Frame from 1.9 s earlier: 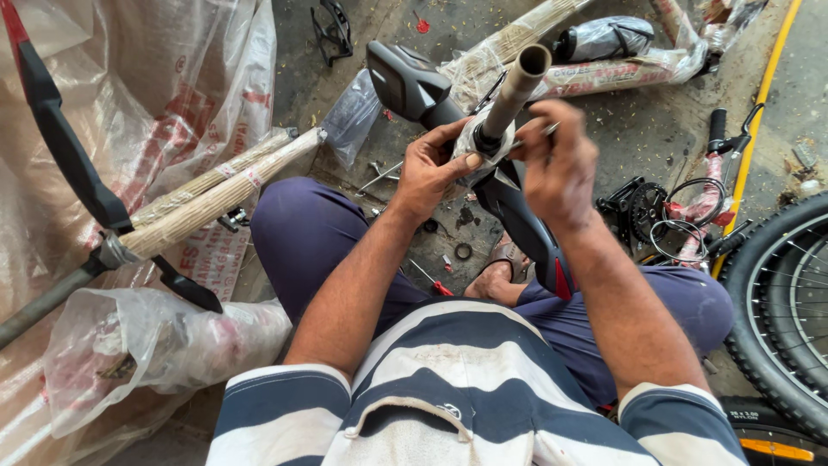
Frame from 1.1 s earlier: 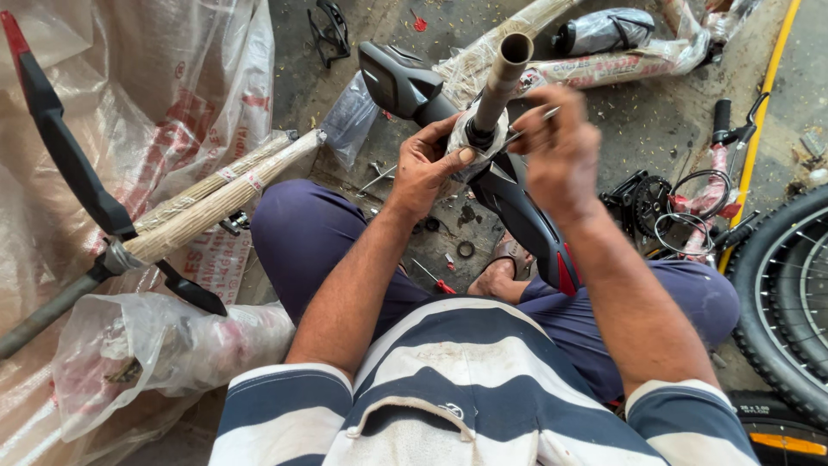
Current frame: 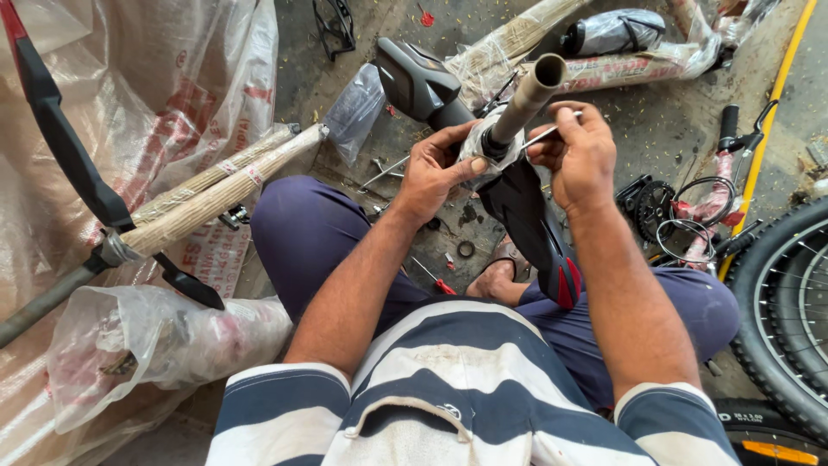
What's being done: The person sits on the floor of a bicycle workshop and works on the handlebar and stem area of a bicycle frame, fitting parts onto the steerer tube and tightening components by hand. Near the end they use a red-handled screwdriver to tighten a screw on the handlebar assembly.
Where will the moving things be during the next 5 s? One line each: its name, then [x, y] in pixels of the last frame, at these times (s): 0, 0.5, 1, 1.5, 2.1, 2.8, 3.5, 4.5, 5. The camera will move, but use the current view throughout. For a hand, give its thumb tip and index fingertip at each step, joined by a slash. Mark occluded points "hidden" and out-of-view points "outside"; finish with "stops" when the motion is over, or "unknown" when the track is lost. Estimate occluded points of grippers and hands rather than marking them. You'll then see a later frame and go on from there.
bicycle fork with black and red mudguard: [493, 148] [491, 149] [496, 147] [503, 136] [495, 138] [498, 140] [483, 134] [490, 134] [478, 142]
small steel combination spanner: [546, 132] [539, 138] [567, 125] [524, 77] [512, 79] [513, 85] [491, 96] [487, 108] [488, 102]
left hand: [483, 166]/[483, 125] [482, 164]/[483, 126] [480, 148]/[485, 126] [473, 127]/[479, 124] [476, 135]/[476, 122] [479, 137]/[475, 137] [466, 123]/[470, 112] [507, 170]/[482, 113] [501, 173]/[472, 126]
right hand: [569, 106]/[555, 106] [555, 113]/[541, 111] [598, 96]/[594, 87] [534, 60]/[532, 41] [518, 63]/[519, 41] [529, 50]/[529, 40] [498, 81]/[501, 72] [525, 94]/[491, 93] [494, 116]/[466, 90]

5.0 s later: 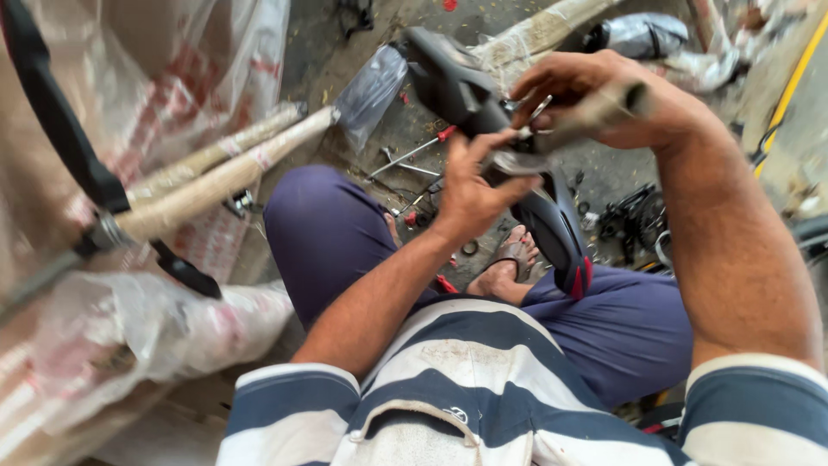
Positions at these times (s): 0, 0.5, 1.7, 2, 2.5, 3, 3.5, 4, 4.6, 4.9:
bicycle fork with black and red mudguard: [520, 150] [468, 129] [480, 81] [496, 84] [534, 115] [547, 146] stops
small steel combination spanner: [538, 111] [443, 84] [433, 51] hidden hidden hidden [538, 115] [530, 113] stops
long steel socket-end wrench: hidden hidden [534, 146] [593, 91] [628, 145] [613, 154] [606, 158] [605, 196] [590, 185] [683, 171]
left hand: [537, 182]/[513, 132] [481, 148]/[448, 112] [487, 73]/[463, 78] [515, 80]/[486, 67] [545, 124]/[525, 87] [554, 154]/[547, 110] [555, 167]/[546, 135] [550, 163]/[542, 130] stops
right hand: [543, 126]/[517, 97] [489, 126]/[477, 78] [532, 159]/[543, 144] [567, 105]/[567, 90] [578, 160]/[589, 157] [572, 184]/[579, 166] [566, 187]/[573, 174] [597, 197]/[597, 192] [567, 177]/[569, 172] [675, 170]/[675, 160]

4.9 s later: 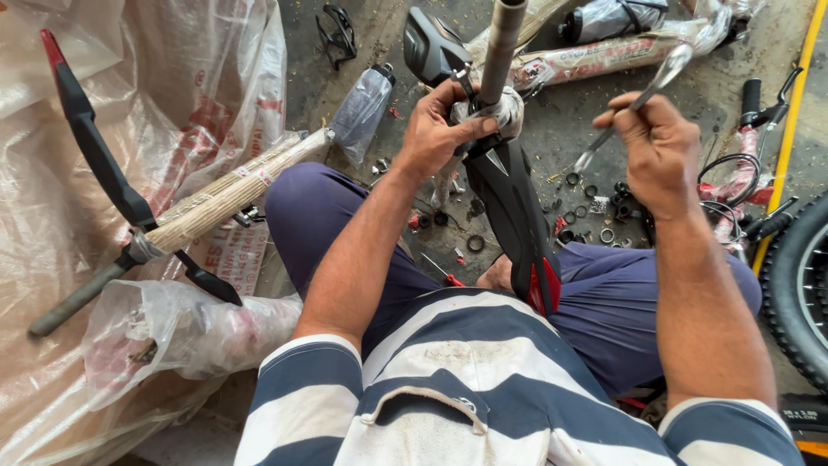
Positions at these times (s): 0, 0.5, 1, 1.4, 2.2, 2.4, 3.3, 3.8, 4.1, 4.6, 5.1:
bicycle fork with black and red mudguard: [489, 114] [493, 124] [495, 127] stops
small steel combination spanner: [466, 83] [472, 93] [475, 97] [481, 93] [481, 98] [480, 102] [473, 98] stops
long steel socket-end wrench: [630, 110] [606, 167] [604, 123] [579, 125] [594, 128] [600, 117] [573, 134] [582, 114] [592, 100] [570, 128] [591, 92]
left hand: [493, 126]/[484, 97] [499, 135]/[491, 105] [500, 139]/[492, 107] [503, 139]/[496, 107] [504, 144]/[495, 117] [501, 145]/[482, 106] [493, 98]/[480, 97] [489, 95]/[483, 102] [485, 91]/[489, 100] [481, 88]/[483, 93] [485, 92]/[490, 96]
right hand: [621, 110]/[620, 101] [570, 169]/[571, 157] [532, 167]/[541, 155] [514, 160]/[532, 144] [523, 169]/[546, 149] [520, 165]/[549, 152] [514, 160]/[536, 148] [528, 141]/[549, 147] [526, 149]/[567, 139] [509, 167]/[543, 148] [513, 152]/[566, 125]

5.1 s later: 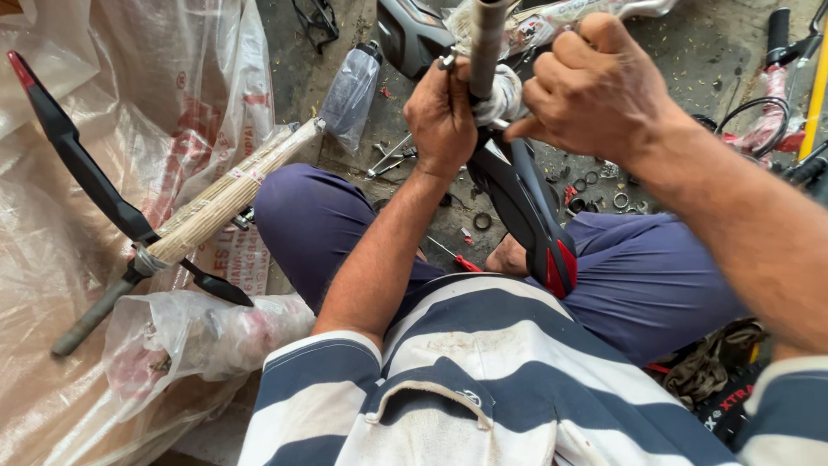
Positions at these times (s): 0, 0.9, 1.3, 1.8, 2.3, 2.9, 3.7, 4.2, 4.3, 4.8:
bicycle fork with black and red mudguard: [485, 106] [484, 111] [484, 108] [488, 114] [480, 107] [478, 115] [488, 121] [485, 129] stops
small steel combination spanner: [448, 67] [445, 69] [445, 81] [451, 65] [439, 79] hidden hidden [464, 152] [467, 152] [451, 120]
long steel socket-end wrench: [582, 52] [577, 57] [562, 85] [584, 69] [584, 44] [484, 133] [509, 166] [521, 169] [518, 171] [525, 110]
left hand: [464, 63]/[472, 67] [461, 69]/[467, 68] [460, 71]/[465, 74] [467, 70]/[470, 73] [455, 75]/[459, 76] [463, 65]/[459, 68] [480, 154]/[490, 133] [469, 161]/[478, 149] [477, 160]/[478, 148] [488, 148]/[463, 114]
right hand: [501, 129]/[557, 92] [519, 125]/[567, 90] [530, 129]/[582, 92] [525, 138]/[572, 105] [520, 126]/[559, 96] [506, 126]/[492, 76] [521, 146]/[505, 135] [512, 148]/[510, 140] [509, 150]/[509, 137] [502, 133]/[508, 130]

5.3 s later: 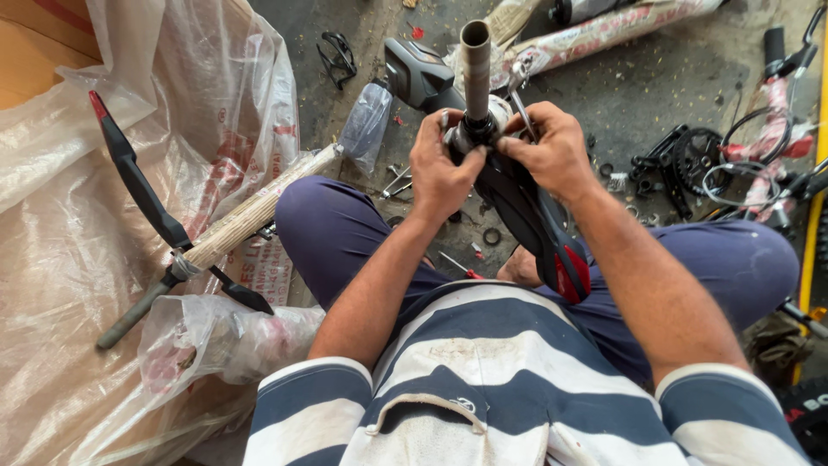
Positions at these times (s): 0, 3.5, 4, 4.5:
bicycle fork with black and red mudguard: [477, 132] [287, 65] [226, 122] [178, 166]
small steel combination spanner: [446, 127] [580, 155] stops
long steel socket-end wrench: [520, 106] [553, 181] stops
small black plastic part: hidden [439, 211] [456, 200] [452, 203]
left hand: [476, 143]/[458, 116] [181, 53]/[167, 59] unknown
right hand: [501, 140]/[510, 128] [450, 227]/[418, 217] [461, 217]/[435, 204] [456, 218]/[432, 204]

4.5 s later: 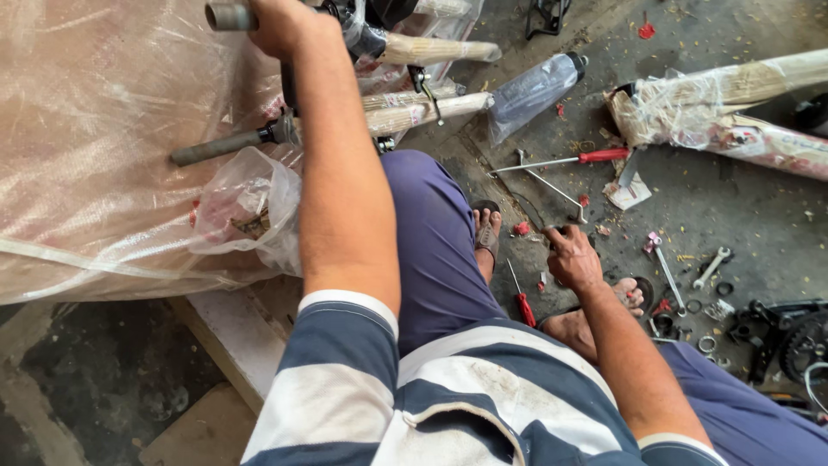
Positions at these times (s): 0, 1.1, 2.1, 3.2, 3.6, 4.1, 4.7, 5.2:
bicycle fork with black and red mudguard: [347, 31] [369, 56] stops
small black plastic part: [559, 234] [609, 251] [604, 258] hidden hidden hidden hidden hidden
left hand: outside [620, 203]/[619, 228] [608, 227]/[607, 223] [642, 263]/[640, 258] [680, 331]/[685, 321] [623, 266]/[622, 252] [615, 263]/[612, 249] [692, 288]/[699, 269]
right hand: [552, 251]/[539, 222] [625, 297]/[685, 252] [596, 256]/[607, 246] [661, 266]/[666, 270] [751, 430]/[782, 446] [746, 458]/outside [791, 432]/[796, 444] outside

